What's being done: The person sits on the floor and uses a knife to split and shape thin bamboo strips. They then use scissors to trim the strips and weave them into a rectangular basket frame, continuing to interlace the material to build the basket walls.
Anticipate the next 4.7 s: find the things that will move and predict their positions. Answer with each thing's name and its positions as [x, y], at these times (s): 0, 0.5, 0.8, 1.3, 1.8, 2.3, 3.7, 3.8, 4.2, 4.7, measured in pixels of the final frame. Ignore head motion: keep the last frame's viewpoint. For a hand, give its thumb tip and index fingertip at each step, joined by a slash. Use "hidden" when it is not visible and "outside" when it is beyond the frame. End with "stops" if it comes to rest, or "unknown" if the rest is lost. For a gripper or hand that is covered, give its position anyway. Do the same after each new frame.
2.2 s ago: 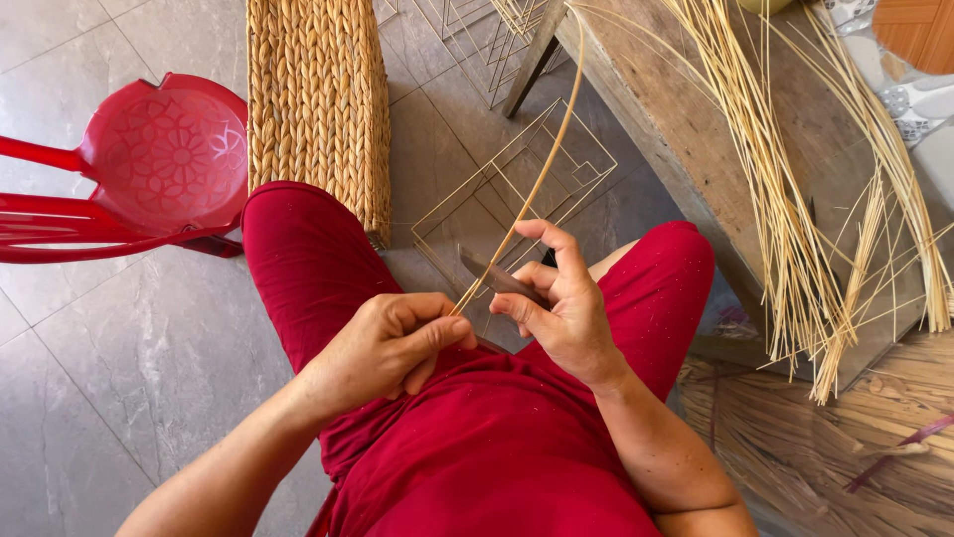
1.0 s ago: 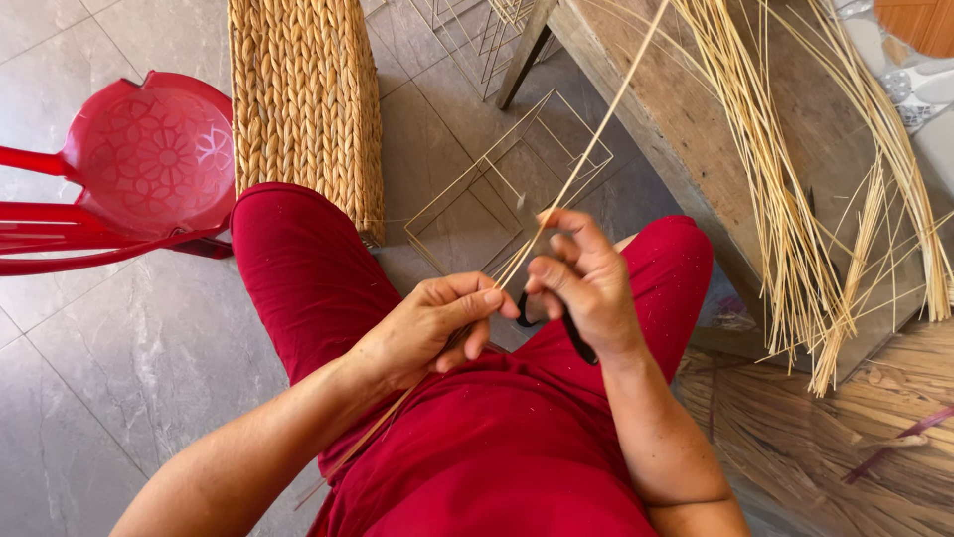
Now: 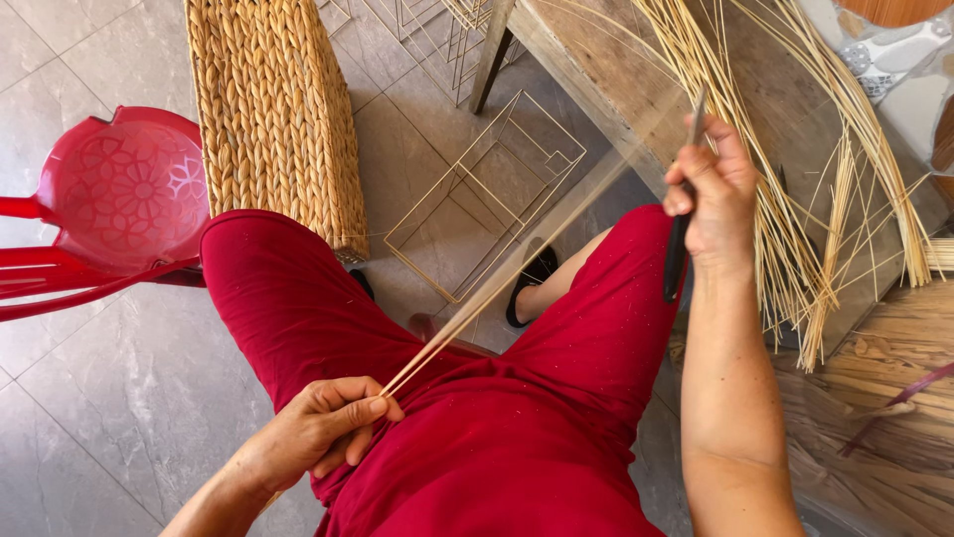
black-handled knife: [686, 197] [534, 307] [552, 290] [825, 94] [648, 252] [525, 294] [527, 352] stops
long thin bamboo strip: [477, 306] [449, 259] [487, 237] [404, 210] [425, 212] [472, 191] [486, 263] stops
thin split bamboo strip: hidden [491, 135] [526, 229] [803, 95] hidden hidden hidden hidden hidden hidden
left hand: [378, 393]/[394, 417] [445, 277]/[463, 276] [478, 254]/[495, 255] [408, 226]/[423, 217] [426, 200]/[431, 188] [436, 232]/[434, 200] [495, 285]/[489, 259] [496, 284]/[489, 258] [491, 281]/[482, 261] [493, 280]/[482, 261]
right hand: [686, 147]/[691, 124] [514, 242]/[497, 233] [537, 217]/[531, 221] [806, 104]/[795, 103] [609, 175]/[591, 188] [499, 247]/[497, 279] [534, 308]/[507, 258] stops

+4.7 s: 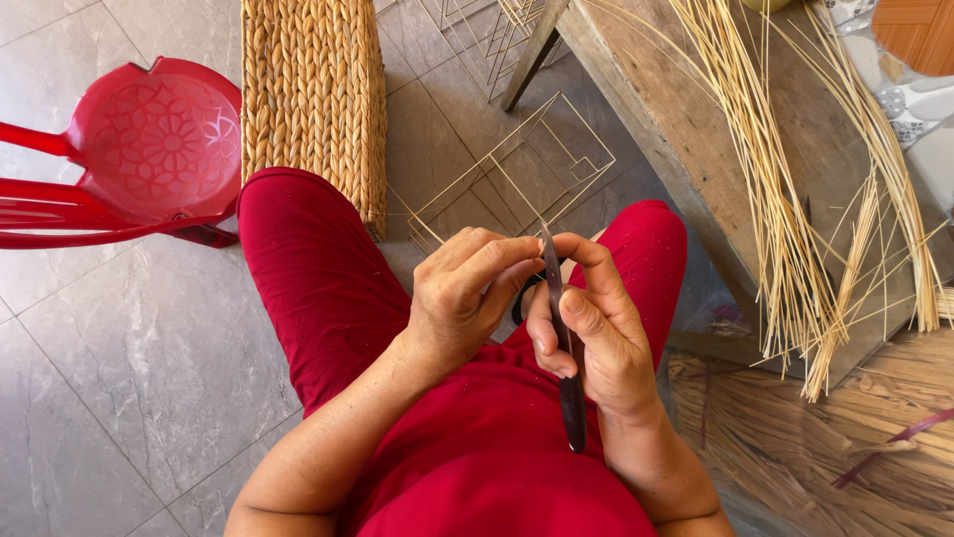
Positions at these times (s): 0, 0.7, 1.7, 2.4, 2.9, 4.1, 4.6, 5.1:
black-handled knife: [563, 337] [557, 329] [536, 320] [535, 277] [566, 253] [609, 305] [542, 340] [546, 342]
long thin bamboo strip: [537, 246] [540, 248] [498, 200] [534, 195] [554, 227] [624, 203] [668, 173] [679, 167]
left hand: [538, 264]/[534, 243] [536, 258]/[535, 241] [518, 290]/[520, 275] [498, 277]/[499, 275] [486, 317]/[476, 322] [433, 267]/[435, 261] [637, 173]/[647, 156] [650, 194]/[664, 167]
right hand: [577, 293]/[551, 243] [571, 283]/[550, 239] [521, 257]/[513, 219] [508, 272]/[532, 223] [551, 254]/[554, 216] [604, 246]/[575, 217] [506, 280]/[490, 258] [512, 274]/[497, 258]

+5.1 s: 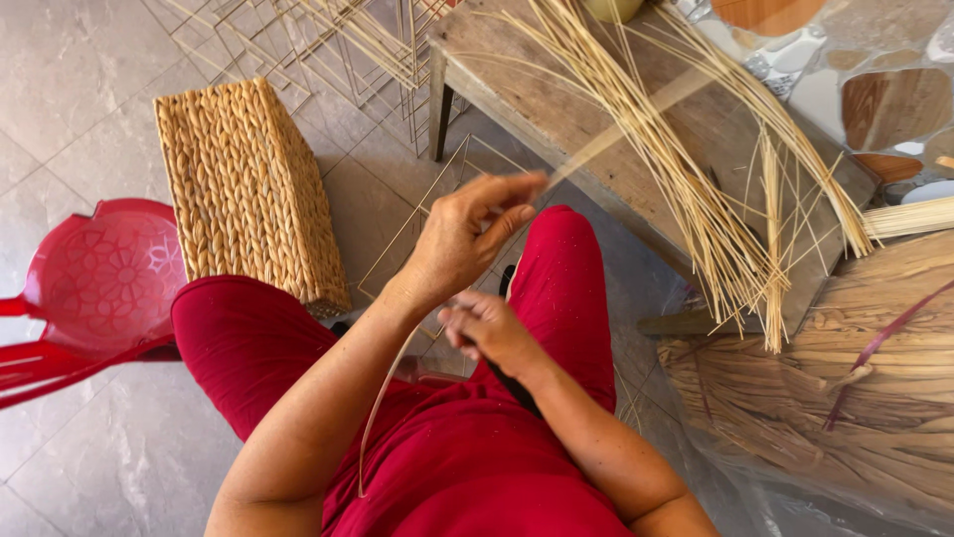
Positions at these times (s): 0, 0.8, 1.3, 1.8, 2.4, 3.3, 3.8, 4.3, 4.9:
black-handled knife: [495, 365] [490, 344] [486, 347] [522, 323] [483, 350] [501, 317] [486, 337] [538, 283] [577, 282]
long thin bamboo strip: [555, 179] [525, 214] [499, 253] [511, 263] [483, 275] [485, 266] [459, 296] [455, 330] [426, 356]
left hand: [527, 211]/[533, 184] [444, 330]/[458, 333] [434, 363]/[440, 358] [406, 385]/[420, 371] [411, 372]/[420, 365] [405, 381]/[415, 364] [403, 377]/[408, 367] [393, 394]/[404, 375] [385, 394]/[397, 387]
right hand: [445, 311]/[431, 299] [465, 331]/[451, 299] [465, 335]/[456, 314] [500, 291]/[492, 278] [460, 335]/[447, 329] [480, 288]/[473, 284] [461, 313]/[453, 303] [526, 240]/[520, 242] [570, 233]/[562, 234]

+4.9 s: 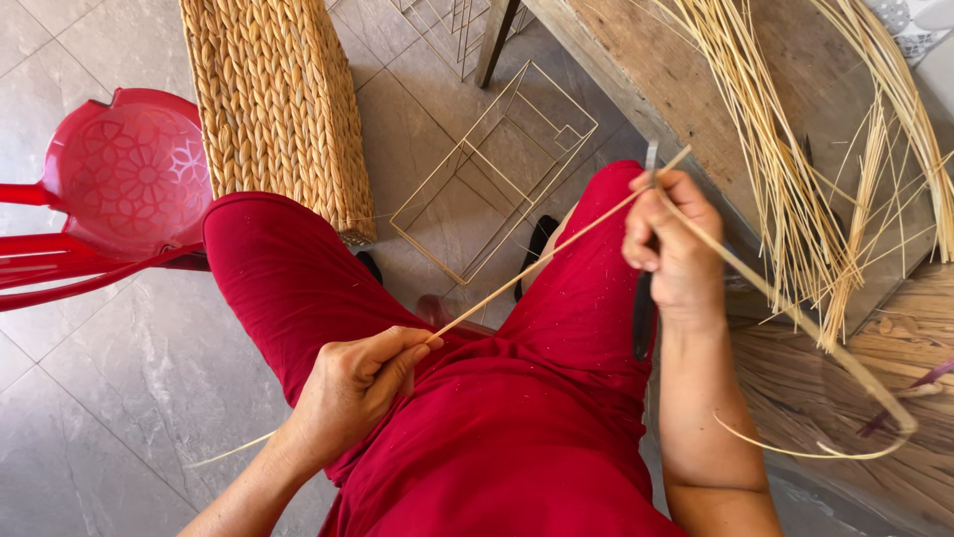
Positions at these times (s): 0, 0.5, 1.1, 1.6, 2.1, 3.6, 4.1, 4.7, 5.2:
black-handled knife: [647, 254] [654, 343] [537, 325] [595, 287] [582, 295] [594, 283] [555, 301] [537, 305] [570, 280]
long thin bamboo strip: [470, 313] [486, 274] [610, 189] [564, 249] [548, 256] [401, 223] [563, 198] [554, 228] [535, 252]
left hand: [423, 349]/[435, 342] [447, 311]/[470, 311] [465, 304]/[481, 312] [452, 337]/[468, 351] [439, 342]/[453, 352] [480, 263]/[489, 261] [471, 275]/[481, 268] [479, 290]/[486, 267] [467, 317]/[471, 295]
right hand: [650, 196]/[639, 196] [681, 261]/[653, 231] [518, 293]/[500, 262] [584, 243]/[564, 242] [573, 254]/[552, 248] [602, 234]/[570, 183] [538, 259]/[520, 216] [509, 275]/[504, 256] [546, 245]/[537, 243]

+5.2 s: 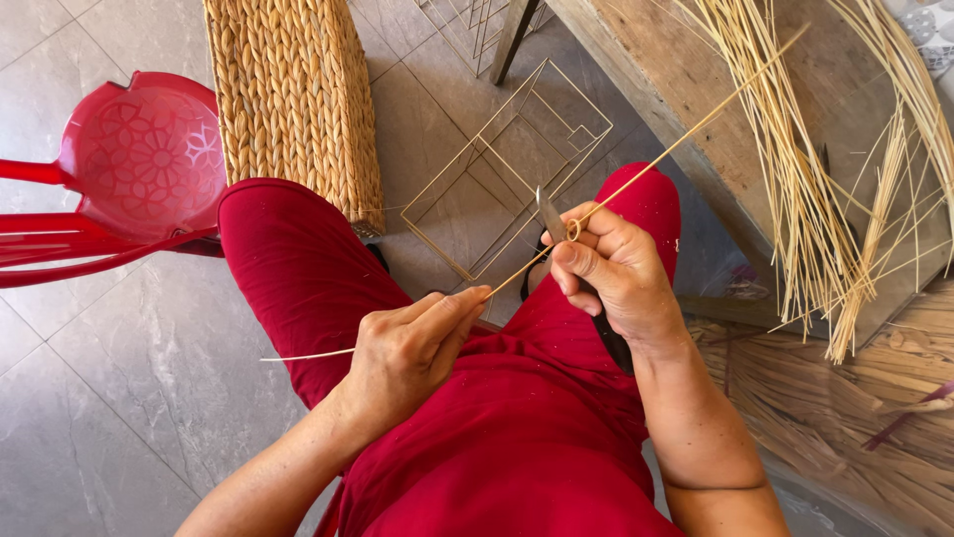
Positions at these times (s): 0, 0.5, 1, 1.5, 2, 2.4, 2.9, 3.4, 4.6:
black-handled knife: [583, 280] [596, 284] [555, 304] [591, 287] [662, 254] [639, 278] [698, 259] [649, 268] [572, 303]
long thin bamboo strip: [549, 251] [536, 271] [584, 233] [525, 275] [472, 305] [469, 282] [538, 233] [456, 158] [603, 200]
left hand: [479, 313]/[484, 291] [471, 327]/[479, 306] [502, 294]/[509, 280] [478, 309]/[486, 296] [441, 330]/[449, 318] [453, 295]/[475, 288] [428, 270]/[434, 264] [439, 201]/[450, 197] [510, 294]/[506, 297]
right hand: [560, 244]/[551, 242] [579, 239]/[569, 238] [531, 281]/[530, 261] [571, 259]/[565, 239] [664, 206]/[651, 181] [633, 229]/[613, 204] [752, 176]/[742, 187] [701, 198]/[632, 194] [545, 272]/[533, 262]

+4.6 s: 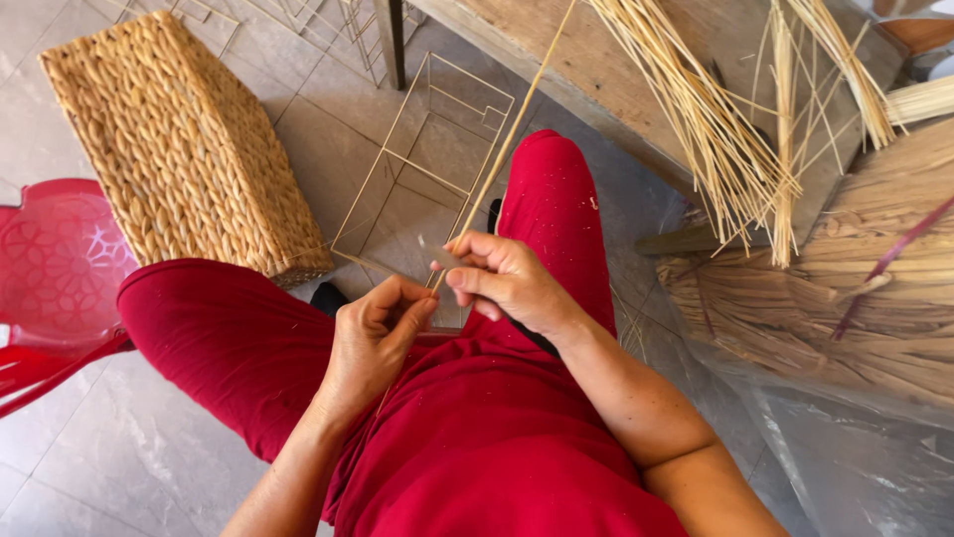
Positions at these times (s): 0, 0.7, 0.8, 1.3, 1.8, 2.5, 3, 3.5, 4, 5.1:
black-handled knife: [489, 295] [588, 229] [596, 232] [518, 283] [552, 252] [648, 202] [547, 269] [853, 118] hidden [709, 266]
long thin bamboo strip: [489, 185] [494, 233] [462, 212] [476, 226] [481, 232] [368, 283] [413, 120] [830, 38] hidden hidden
left hand: [429, 303]/[429, 306] [401, 352]/[397, 351] [397, 344]/[393, 343] [412, 335]/[402, 339] [398, 356]/[388, 357] [351, 362]/[350, 359] [470, 251]/[472, 236] [467, 275]/[471, 260] [549, 308]/[569, 279] [416, 229]/[415, 222]
right hand: [452, 273]/[440, 266] [573, 169]/[558, 157] [579, 176]/[558, 147] [479, 254]/[465, 240] [519, 206]/[504, 199] [654, 124]/[636, 117] [520, 264]/[519, 268] [832, 128]/[834, 128] [868, 113]/[877, 115] [761, 188]/[743, 194]

